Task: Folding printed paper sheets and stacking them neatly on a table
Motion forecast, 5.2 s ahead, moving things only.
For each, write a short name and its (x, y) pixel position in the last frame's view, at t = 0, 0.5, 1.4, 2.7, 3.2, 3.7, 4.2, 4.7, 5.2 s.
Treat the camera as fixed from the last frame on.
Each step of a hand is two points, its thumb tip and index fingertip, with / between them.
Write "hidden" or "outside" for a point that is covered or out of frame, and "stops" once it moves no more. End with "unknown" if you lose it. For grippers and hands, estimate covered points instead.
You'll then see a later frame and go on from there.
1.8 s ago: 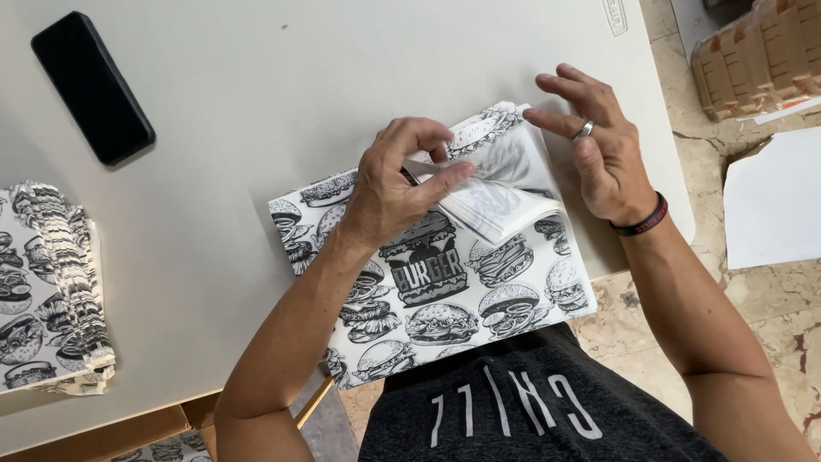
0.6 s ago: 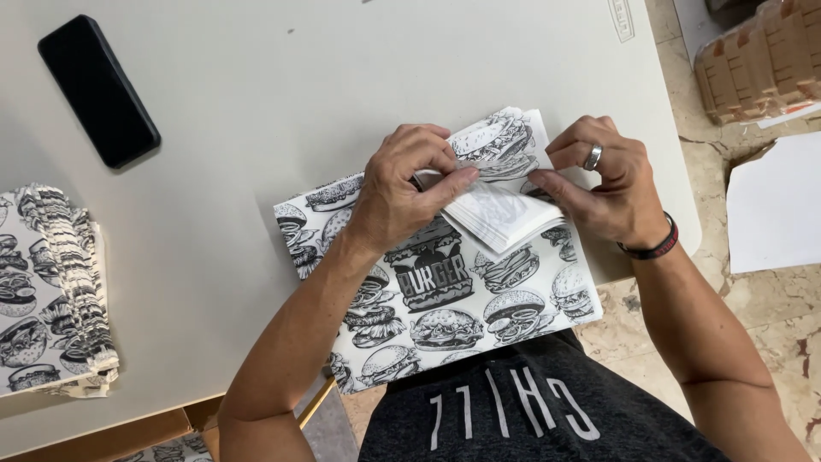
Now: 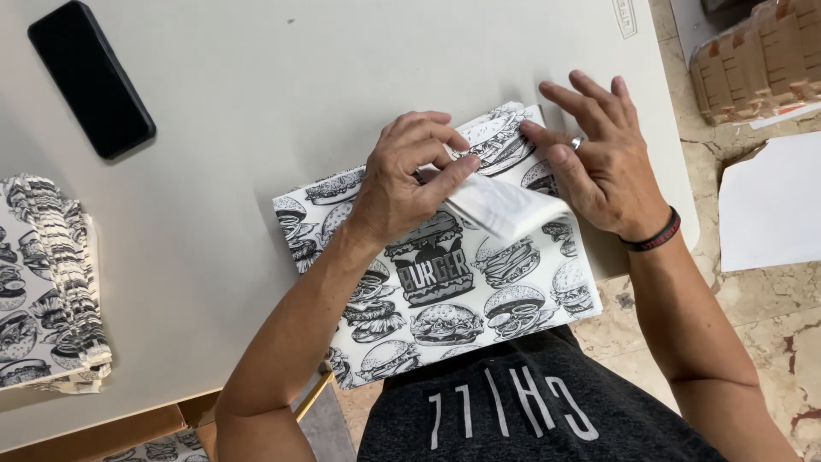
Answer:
thin batch of burger-print sheets: (430, 261) (432, 260) (431, 273) (443, 281) (437, 266) (439, 224) (425, 205) (432, 213) (434, 220)
left hand: (473, 170)/(455, 177) (475, 170)/(463, 162) (321, 280)/(260, 236) (305, 308)/(284, 247) (307, 310)/(289, 362) (312, 284)/(289, 248) (310, 280)/(264, 242) (318, 272)/(306, 260) (311, 279)/(269, 244)
right hand: (557, 150)/(523, 129) (581, 158)/(543, 105) (537, 172)/(553, 191) (552, 180)/(534, 160) (603, 228)/(603, 190) (576, 189)/(584, 164) (564, 193)/(582, 186) (571, 207)/(581, 156) (630, 188)/(669, 159)

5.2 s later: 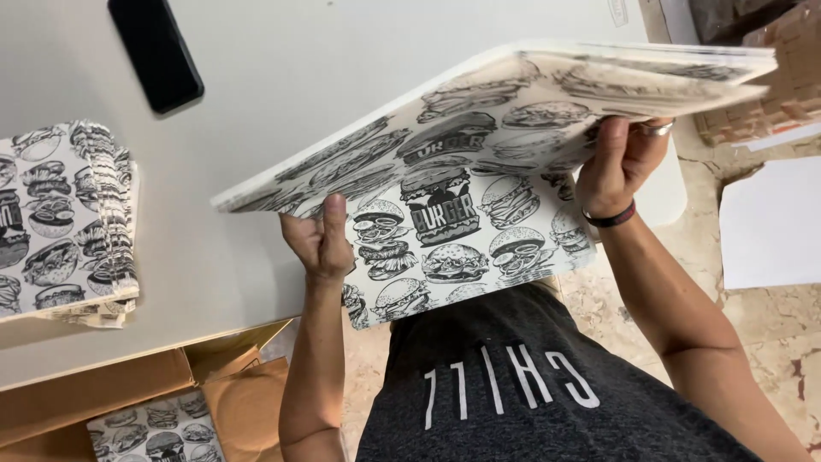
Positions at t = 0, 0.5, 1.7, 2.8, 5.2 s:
thin batch of burger-print sheets: (449, 135) outside outside outside outside
left hand: (336, 199)/(302, 164) outside (295, 33)/(276, 37) (317, 158)/(282, 131) (264, 36)/outside
right hand: (619, 125)/(650, 91) outside outside (544, 94)/(546, 78) unknown

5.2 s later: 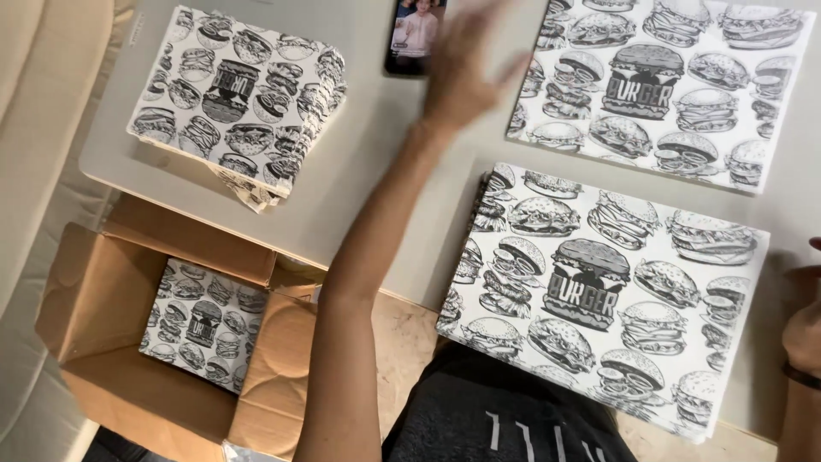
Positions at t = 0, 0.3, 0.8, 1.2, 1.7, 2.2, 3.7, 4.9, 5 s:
black smartphone: (414, 28) (435, 24) (437, 30) (440, 35) (500, 37) (511, 34) (447, 26) (439, 33) (439, 33)
left hand: (534, 60)/outside (462, 28)/outside (453, 34)/(420, 6) (457, 42)/(424, 6) (516, 81)/(454, 17) (528, 99)/(449, 22) (470, 42)/(433, 14) (652, 190)/(684, 139) (710, 233)/(706, 183)

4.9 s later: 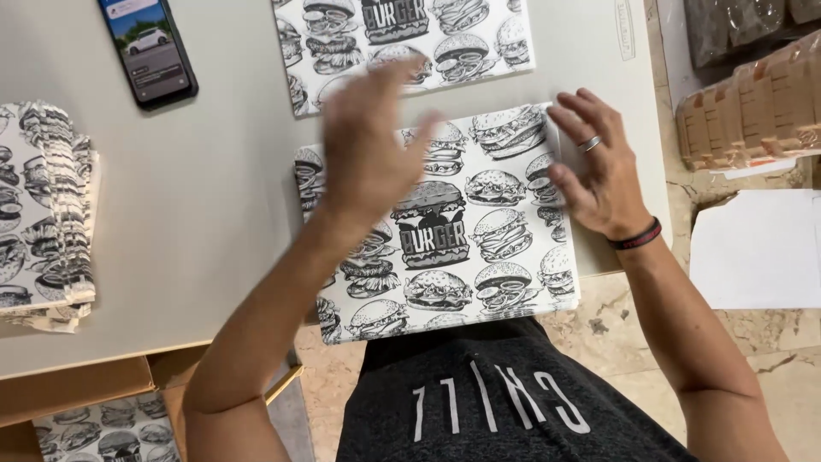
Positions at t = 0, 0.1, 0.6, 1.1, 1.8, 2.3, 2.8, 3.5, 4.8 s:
left hand: (419, 119)/(410, 58) (486, 136)/(463, 88) (462, 152)/(464, 126) (479, 140)/(472, 102) (508, 147)/(496, 106) (486, 121)/(476, 156) (490, 146)/(490, 128) (489, 145)/(480, 144) (475, 123)/(459, 152)
right hand: (554, 167)/(553, 112) (559, 166)/(563, 101) (548, 332)/(586, 286) (602, 234)/(600, 201) (532, 178)/(534, 124) (584, 146)/(559, 103) (570, 155)/(532, 120) (566, 145)/(530, 119) (585, 131)/(549, 106)

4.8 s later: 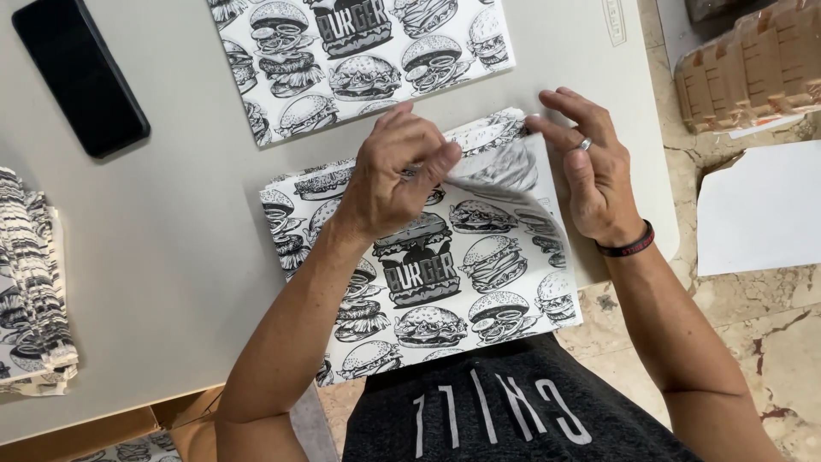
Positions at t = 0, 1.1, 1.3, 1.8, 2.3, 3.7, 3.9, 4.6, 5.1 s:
left hand: (450, 158)/(438, 181) (467, 169)/(469, 147) (469, 171)/(477, 148) (451, 193)/(450, 201) (471, 184)/(483, 145) (471, 174)/(475, 130) (450, 163)/(457, 178) (468, 183)/(462, 173) (473, 184)/(447, 198)
right hand: (577, 152)/(535, 120) (525, 170)/(533, 175) (522, 171)/(534, 178) (530, 154)/(533, 163) (507, 180)/(525, 187) (527, 180)/(538, 179) (566, 190)/(523, 196) (542, 179)/(506, 148) (546, 171)/(519, 137)

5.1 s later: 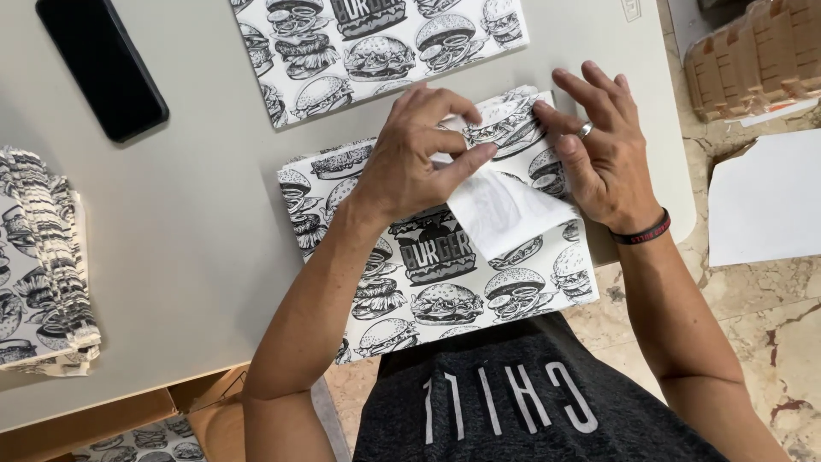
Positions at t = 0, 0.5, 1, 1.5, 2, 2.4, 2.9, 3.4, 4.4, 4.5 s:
left hand: (491, 156)/(465, 172) (483, 151)/(486, 99) (482, 155)/(460, 168) (478, 141)/(483, 120) (485, 154)/(479, 139) (477, 161)/(457, 175) (489, 149)/(476, 142) (486, 142)/(486, 109) (480, 143)/(458, 159) (483, 149)/(471, 156)
right hand: (565, 141)/(536, 110) (602, 136)/(556, 100) (575, 136)/(536, 112) (600, 136)/(550, 103) (570, 145)/(524, 117) (588, 126)/(541, 108) (569, 142)/(523, 120) (607, 121)/(564, 82) (576, 129)/(536, 96) (583, 122)/(544, 84)

